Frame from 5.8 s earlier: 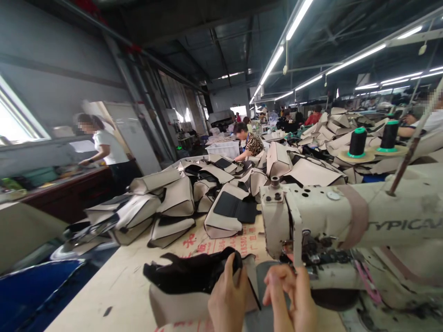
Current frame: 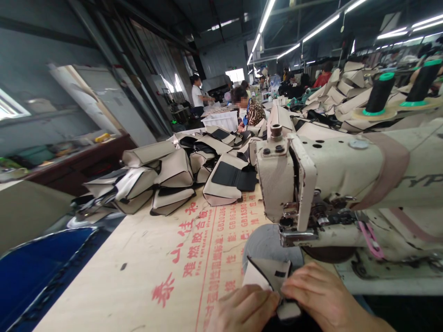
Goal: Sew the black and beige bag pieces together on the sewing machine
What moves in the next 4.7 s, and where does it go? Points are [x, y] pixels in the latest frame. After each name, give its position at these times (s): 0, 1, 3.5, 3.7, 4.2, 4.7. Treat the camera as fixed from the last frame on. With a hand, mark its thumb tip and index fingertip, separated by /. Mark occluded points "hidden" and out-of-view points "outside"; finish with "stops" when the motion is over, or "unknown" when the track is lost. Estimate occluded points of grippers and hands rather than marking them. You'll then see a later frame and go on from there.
black and beige bag piece: [276, 297] [280, 314] [281, 296] [280, 300] [275, 309] [278, 317]
left hand: [271, 314]/[282, 300] [276, 290]/[271, 297] unknown
right hand: [298, 302]/[282, 295] [288, 296]/[286, 297] [306, 303]/[296, 310] [302, 302]/[293, 306] [294, 300]/[284, 297] [294, 302]/[286, 302]

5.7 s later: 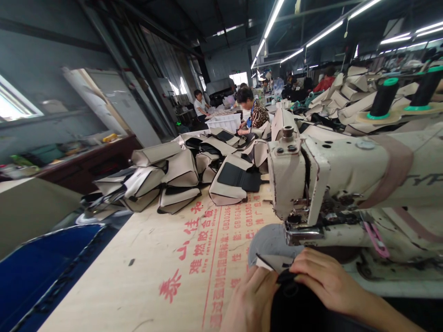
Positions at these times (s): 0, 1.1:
left hand: [274, 287]/[286, 285] [274, 278]/[285, 281]

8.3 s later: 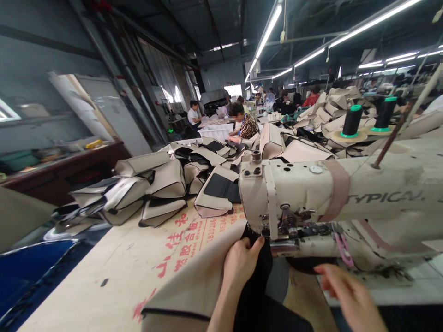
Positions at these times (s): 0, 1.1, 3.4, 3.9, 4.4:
black and beige bag piece: [221, 286] [232, 289] [204, 290] [210, 304] outside
left hand: [261, 238]/[254, 256] [258, 231]/[255, 244] [205, 299]/[208, 280] [224, 311]/[230, 288] outside/[212, 327]
right hand: [313, 273]/[306, 282] [280, 245]/[274, 263] unknown

